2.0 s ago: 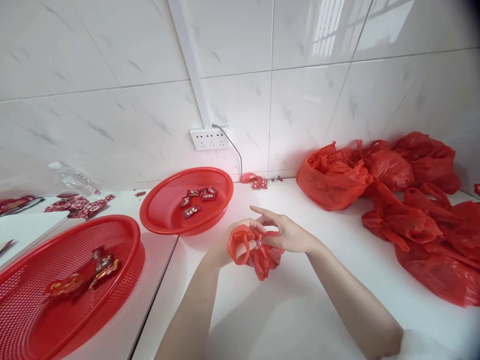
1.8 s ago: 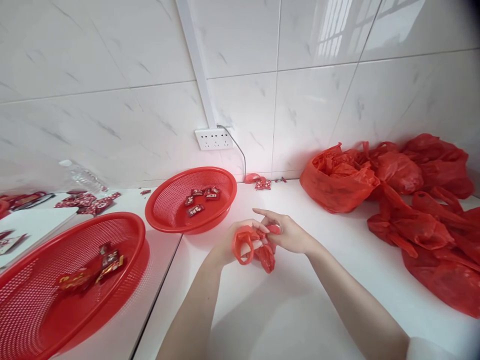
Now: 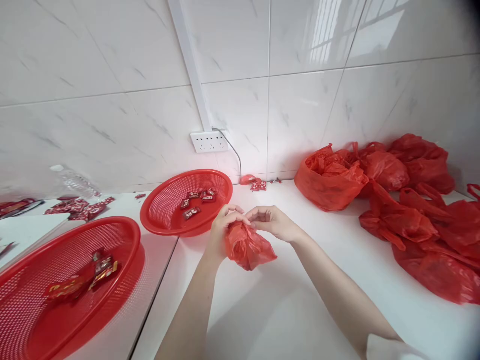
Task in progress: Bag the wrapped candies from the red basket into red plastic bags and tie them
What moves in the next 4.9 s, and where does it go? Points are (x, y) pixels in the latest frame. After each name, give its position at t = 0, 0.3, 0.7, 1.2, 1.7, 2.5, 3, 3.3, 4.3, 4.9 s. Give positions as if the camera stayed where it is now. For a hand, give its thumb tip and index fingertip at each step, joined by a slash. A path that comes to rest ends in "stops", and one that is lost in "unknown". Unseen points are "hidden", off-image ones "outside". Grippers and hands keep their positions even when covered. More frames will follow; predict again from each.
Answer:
small filled red plastic bag: (248, 247) (257, 261) (248, 270) (262, 239) (260, 230) (394, 235) (473, 238) hidden hidden hidden
red plastic bag stuffed with spare bags: (330, 180) (330, 180) (330, 180) (330, 180) (330, 180) (330, 180) (330, 180) (332, 175) (266, 186) (274, 189)
left hand: (245, 228)/(250, 227) (250, 239)/(254, 236) (245, 244)/(251, 249) (251, 231)/(253, 224) (232, 221)/(224, 233) (239, 237)/(234, 229) (251, 242)/(247, 228) (252, 242)/(248, 227) (265, 197)/(253, 176) (256, 191)/(252, 178)
right hand: (250, 226)/(245, 221) (258, 237)/(256, 229) (265, 219)/(264, 216) (259, 222)/(258, 224) (285, 221)/(292, 232) unknown

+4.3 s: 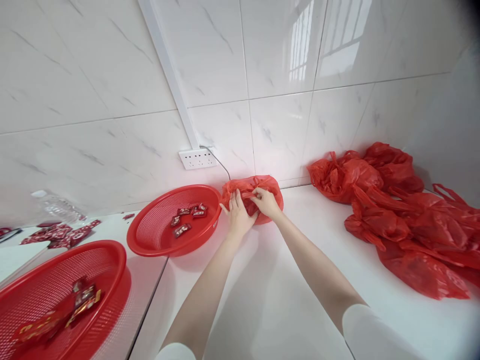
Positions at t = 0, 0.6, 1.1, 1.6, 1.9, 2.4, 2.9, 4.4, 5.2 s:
thin red plastic bag: hidden (235, 208) (229, 234) (237, 261) (235, 279) (238, 275) (254, 258) (257, 271) (247, 270)
left hand: (254, 209)/(240, 189) (239, 206)/(236, 193) (212, 228)/(220, 230) (221, 247)/(224, 240) (229, 270)/(215, 275) (226, 271)/(212, 286) (207, 287)/(220, 274) (243, 276)/(238, 276) (220, 241)/(229, 244)
right hand: (251, 197)/(252, 198) (262, 210)/(270, 208) unknown

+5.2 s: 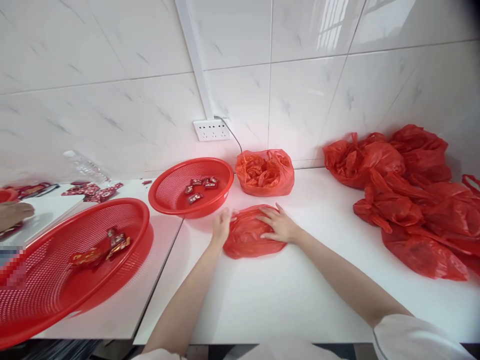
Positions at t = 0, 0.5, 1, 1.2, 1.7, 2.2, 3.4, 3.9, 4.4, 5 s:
red plastic basket: (191, 187) (189, 186) (174, 161) (202, 165) (222, 167) (200, 167) (189, 163) (204, 165) (219, 167) (203, 168)
dark red wrapped candy: hidden hidden hidden hidden hidden (252, 203) (248, 219) stops
red and white wrapped candy: hidden hidden hidden hidden hidden hidden hidden (239, 197) (252, 201) (274, 249)
left hand: (230, 207)/(237, 212) (200, 209)/(202, 205) (206, 215)/(207, 210) (220, 218)/(225, 212) (230, 222)/(232, 213) (222, 218)/(224, 212) (218, 218)/(220, 210) unknown
right hand: (261, 237)/(256, 216) (258, 254)/(246, 234) (252, 203)/(245, 186) (248, 202)/(242, 187) (244, 223)/(238, 210) (250, 206)/(251, 212) (253, 205)/(247, 200) (241, 220)/(234, 206) (249, 200)/(247, 203) (249, 209)/(248, 210)

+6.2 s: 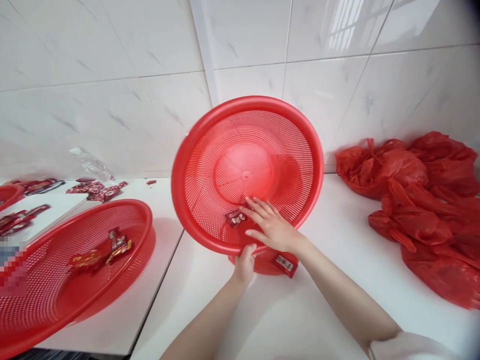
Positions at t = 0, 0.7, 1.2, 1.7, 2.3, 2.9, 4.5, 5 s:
red plastic basket: (247, 175) (215, 171) (182, 172) (190, 170) (224, 144) (370, 90) (39, 340) (80, 263)
red plastic basket: (75, 270) (75, 270) (75, 270) (75, 270) (75, 270) (60, 279) hidden (207, 190)
pair of red and white wrapped candies: (238, 216) (261, 205) (260, 221) (264, 245) stops
left hand: (253, 241)/(252, 228) (236, 230)/(236, 223) (220, 224)/(224, 217) (223, 226)/(227, 216) (205, 225)/(210, 211) (155, 231)/(155, 232) unknown
right hand: (248, 232)/(240, 210) (270, 206)/(268, 216) (271, 221)/(272, 229) (266, 208)/(272, 216) (289, 189)/(285, 187) (342, 176)/(333, 169) (133, 280)/(134, 294) (171, 323)/(174, 330)

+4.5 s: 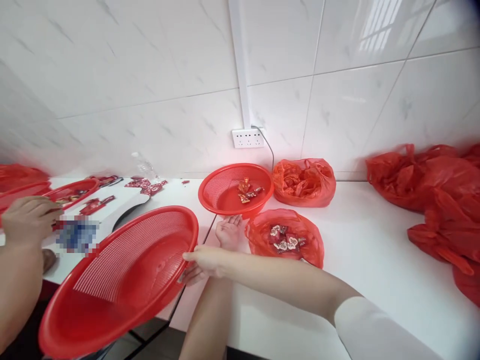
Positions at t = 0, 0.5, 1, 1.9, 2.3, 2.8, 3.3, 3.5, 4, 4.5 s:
thin red plastic bag: (285, 238) (285, 238) (284, 239) (296, 234) (297, 213) (292, 227) (293, 216) (296, 202) (287, 211) (282, 221)
red plastic basket: (124, 280) (144, 232) stops
right hand: (177, 254)/(177, 265) (209, 288)/(210, 296) (311, 270)/(300, 263) (333, 233)/(326, 227) (355, 180)/(341, 183) (356, 232)/(339, 210) (315, 209)/(308, 211) (323, 190)/(310, 187) (298, 194)/(292, 193) (289, 201)/(286, 209)

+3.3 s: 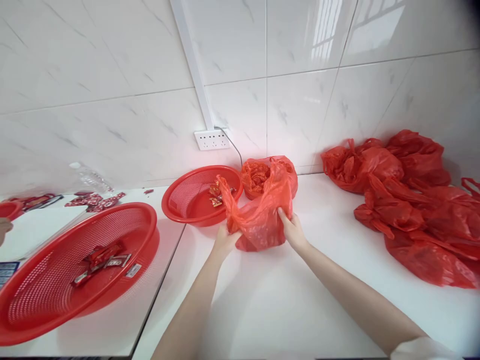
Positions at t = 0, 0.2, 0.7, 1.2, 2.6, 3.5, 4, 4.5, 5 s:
thin red plastic bag: (259, 217) (258, 204) (252, 213) (247, 224) (259, 229) (255, 234) (254, 243) (250, 241) (248, 234)
left hand: (248, 228)/(244, 218) (249, 212)/(245, 202) (239, 200)/(248, 197) (225, 202)/(234, 221) unknown
right hand: (278, 207)/(274, 209) (281, 188)/(272, 186) (261, 195)/(258, 194) (255, 202)/(253, 210) (261, 230)/(262, 238) (251, 224)/(250, 225) (255, 224)/(261, 230) (262, 222)/(280, 233) (268, 206)/(268, 219)

